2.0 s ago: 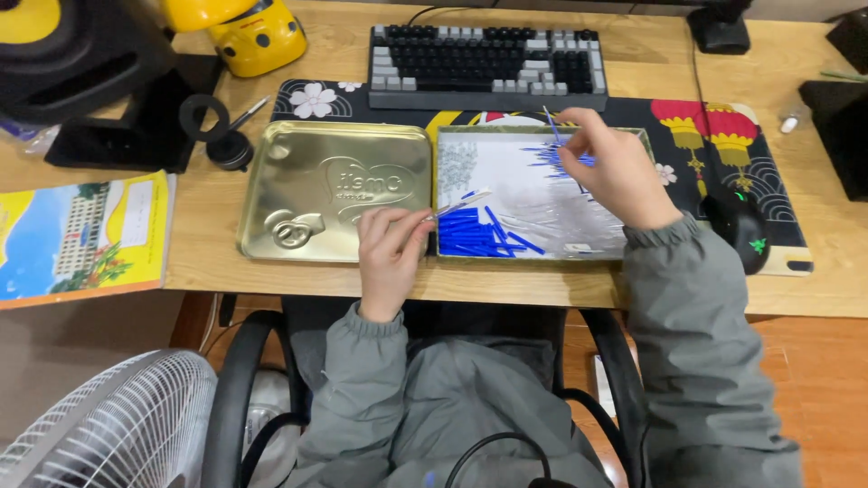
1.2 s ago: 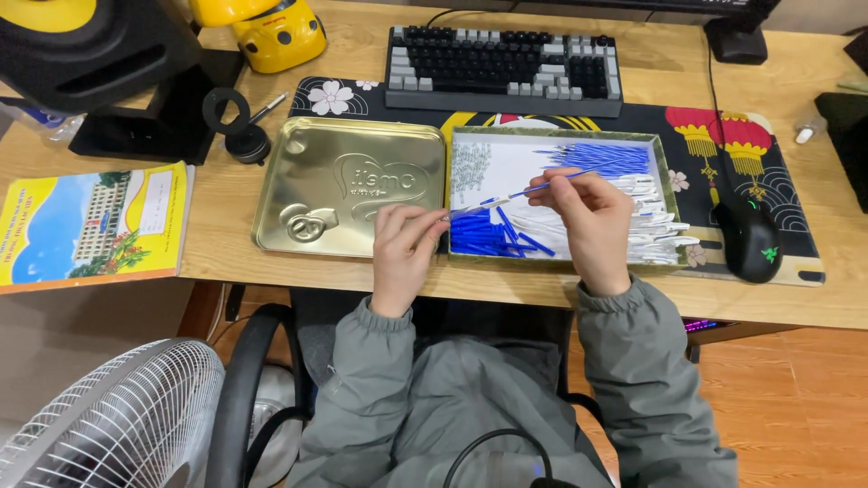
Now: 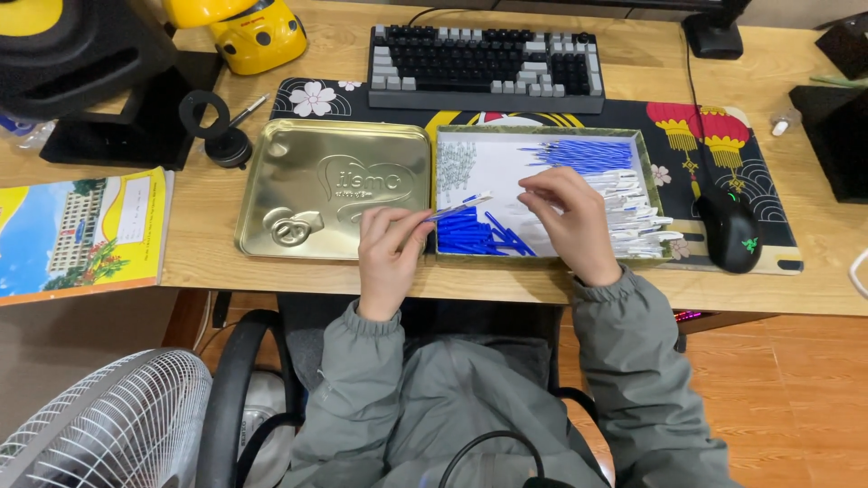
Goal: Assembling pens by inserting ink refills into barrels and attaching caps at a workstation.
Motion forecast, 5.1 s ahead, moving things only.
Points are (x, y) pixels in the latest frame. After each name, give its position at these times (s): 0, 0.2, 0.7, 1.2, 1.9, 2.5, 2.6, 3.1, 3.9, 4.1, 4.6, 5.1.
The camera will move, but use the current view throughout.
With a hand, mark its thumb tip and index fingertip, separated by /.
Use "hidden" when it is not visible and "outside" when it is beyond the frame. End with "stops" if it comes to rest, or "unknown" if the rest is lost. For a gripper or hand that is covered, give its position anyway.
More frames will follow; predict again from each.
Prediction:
clear pen barrel with white clip: (456, 207) (457, 204) (465, 209) (462, 214) (465, 218) (467, 221) (468, 222) (467, 221) (465, 219) (462, 217) stops
blue pen plunger cap: hidden hidden (490, 217) (522, 196) (528, 202) (528, 206) (527, 208) (527, 209) (519, 208) (519, 203) (512, 196) (495, 205)
right hand: (521, 200)/(518, 185) (521, 208)/(517, 196) (499, 221)/(503, 219) (527, 208)/(529, 177) (544, 199)/(547, 183) (541, 198)/(544, 184) (540, 197)/(544, 185) (536, 203)/(547, 196) (518, 214)/(522, 204) (522, 210)/(522, 194) (539, 207)/(524, 186) (510, 228)/(497, 205)

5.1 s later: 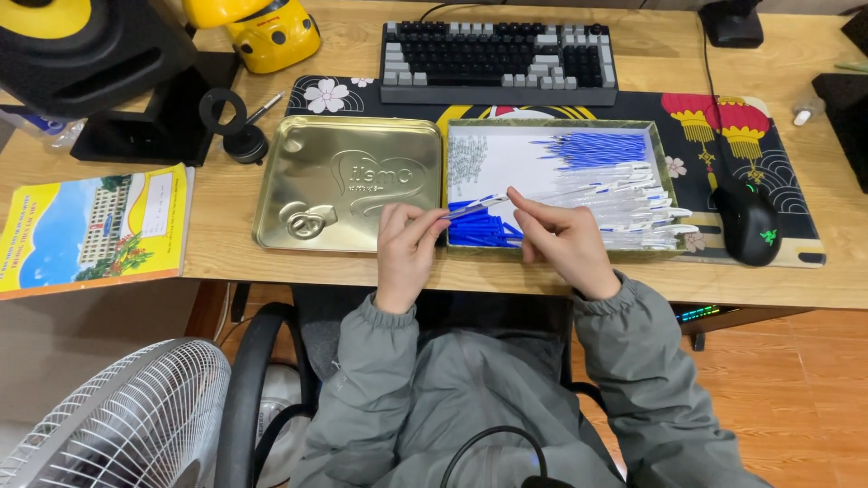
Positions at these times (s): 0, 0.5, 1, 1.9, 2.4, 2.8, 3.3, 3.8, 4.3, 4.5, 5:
clear pen barrel with white clip: (468, 209) (469, 206) (478, 218) (472, 210) (473, 214) (474, 221) (466, 206) (468, 208) (475, 221) (478, 223) (288, 155)
left hand: (446, 220)/(447, 210) (445, 219)/(448, 207) (453, 224)/(457, 213) (445, 221)/(447, 211) (446, 222)/(449, 211) (449, 225)/(453, 216) (440, 218)/(442, 209) (442, 219)/(445, 210) (457, 226)/(459, 217) (459, 227)/(461, 218) (292, 171)/(281, 169)
right hand: (520, 219)/(506, 196) (599, 177)/(625, 225) (510, 224)/(515, 206) (529, 209)/(516, 193) (496, 217)/(498, 191) (501, 217)/(501, 209) (521, 209)/(514, 192) (514, 211)/(507, 194) (497, 224)/(492, 209) (497, 224)/(495, 213) (550, 187)/(552, 159)

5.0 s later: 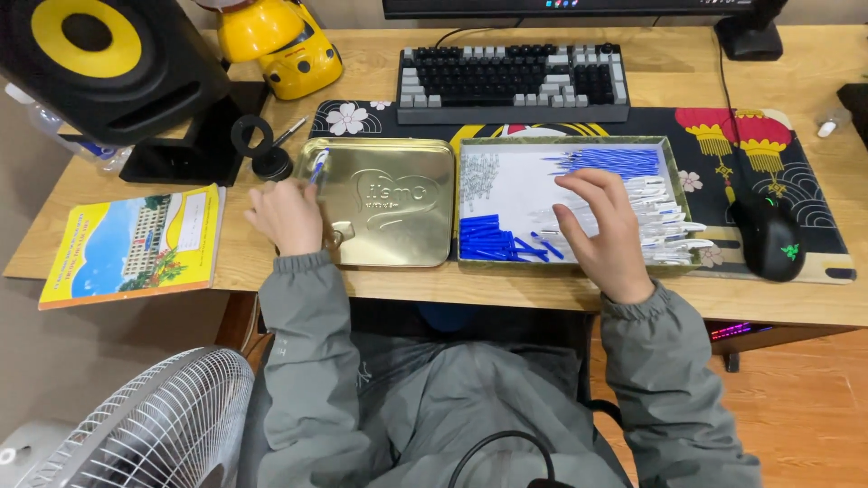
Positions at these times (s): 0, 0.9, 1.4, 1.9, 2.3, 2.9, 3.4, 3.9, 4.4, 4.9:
clear pen barrel with white clip: hidden hidden hidden (549, 186) (376, 183) (427, 192) (434, 199) stops
left hand: (315, 191)/(305, 189) (432, 193)/(423, 200) (435, 192)/(425, 202) (462, 203)/(463, 210) (397, 177)/(411, 179) (438, 196)/(430, 171) (449, 203)/(440, 191) (446, 202)/(438, 189) (446, 203)/(440, 185) (446, 203)/(434, 196)
right hand: (557, 206)/(557, 179) (608, 219)/(608, 209) (610, 214)/(611, 207) (548, 196)/(542, 187) (476, 211)/(473, 206) (485, 204)/(481, 201) (469, 176)/(468, 167) (463, 187)/(462, 181) (495, 178)/(490, 164) (618, 180)/(620, 173)

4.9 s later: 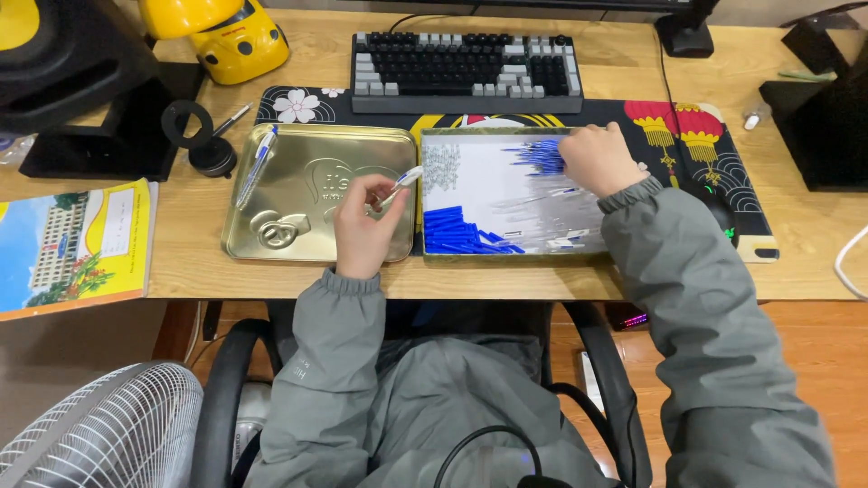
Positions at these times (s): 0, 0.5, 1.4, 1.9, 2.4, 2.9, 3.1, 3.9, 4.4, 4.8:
clear pen barrel with white clip: (399, 187) (398, 188) (397, 189) (403, 186) (394, 194) (395, 194) (392, 191) (369, 186) (381, 189) (387, 189)
blue ink refill: hidden (564, 145) (474, 142) (451, 153) (391, 197) hidden hidden hidden hidden hidden
blue pen plunger cap: hidden hidden hidden hidden hidden (417, 212) (420, 207) (431, 185) (439, 169) (423, 172)
left hand: (406, 193)/(394, 186) (406, 193)/(391, 186) (405, 194)/(391, 186) (405, 196)/(390, 188) (404, 195)/(391, 189) (406, 196)/(392, 189) (401, 193)/(387, 186) (381, 183)/(366, 176) (392, 188)/(378, 183) (397, 192)/(384, 185)
right hand: (572, 166)/(573, 160) (563, 149)/(563, 139) (460, 154)/(459, 140) (436, 164)/(434, 151) (460, 208)/(456, 204) (456, 194)/(447, 193) (440, 198)/(433, 199) (385, 235)/(390, 226) (435, 175)/(418, 164) (435, 174)/(418, 171)

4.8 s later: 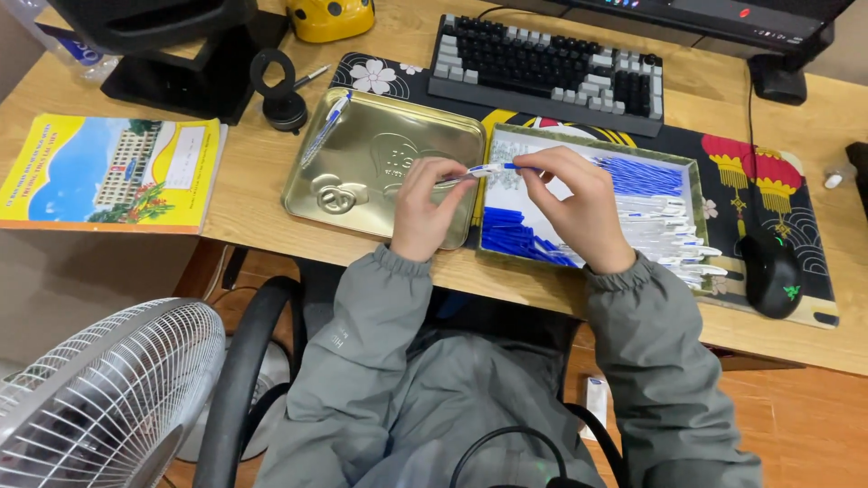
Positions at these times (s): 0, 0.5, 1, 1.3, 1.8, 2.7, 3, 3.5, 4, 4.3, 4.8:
clear pen barrel with white clip: (465, 176) (471, 178) (484, 180) (506, 183) (501, 184) (480, 187) (438, 152) (348, 111) (347, 109) (359, 104) (346, 132)
blue pen plunger cap: (514, 165) (503, 173) (526, 178) (539, 180) hidden hidden (463, 144) (360, 96) (357, 98) (365, 94) (366, 95)
left hand: (474, 180)/(465, 171) (476, 184)/(466, 174) (479, 187)/(475, 179) (486, 190)/(482, 180) (489, 195)/(485, 179) (483, 198)/(475, 171) (427, 165)/(421, 156) (352, 123)/(331, 125) (346, 126)/(333, 120) (371, 128)/(361, 119) (488, 150)/(485, 165)
right hand: (524, 170)/(511, 164) (523, 175)/(507, 172) (522, 179)/(510, 179) (524, 187)/(520, 155) (494, 185)/(504, 127) (531, 204)/(511, 180) (553, 205)/(540, 169) (692, 163)/(675, 155) (611, 188)/(605, 186) (596, 196)/(604, 200) (608, 180)/(613, 177)

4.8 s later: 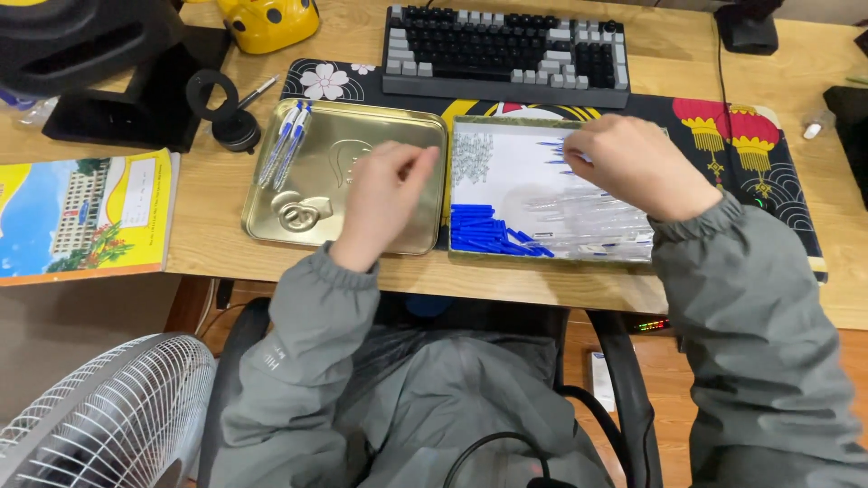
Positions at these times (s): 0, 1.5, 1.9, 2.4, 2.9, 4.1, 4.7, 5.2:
clear pen barrel with white clip: (580, 156) (433, 152) (483, 211) (482, 215) (462, 209) (442, 194) (452, 205) (455, 210)
blue ink refill: hidden hidden hidden hidden hidden (594, 147) (541, 161) (533, 163)
left hand: (438, 150)/(438, 165) (422, 174)/(430, 152) (475, 219)/(489, 196) (470, 226)/(482, 201) (454, 219)/(463, 195) (435, 209)/(435, 191) (441, 213)/(445, 197) (443, 220)/(446, 204)
right hand: (571, 163)/(576, 160) (510, 145)/(518, 141) (504, 196)/(506, 180) (512, 204)/(517, 195) (492, 195)/(472, 177) (589, 138)/(584, 127) (521, 171)/(515, 165) (511, 177)/(502, 169)

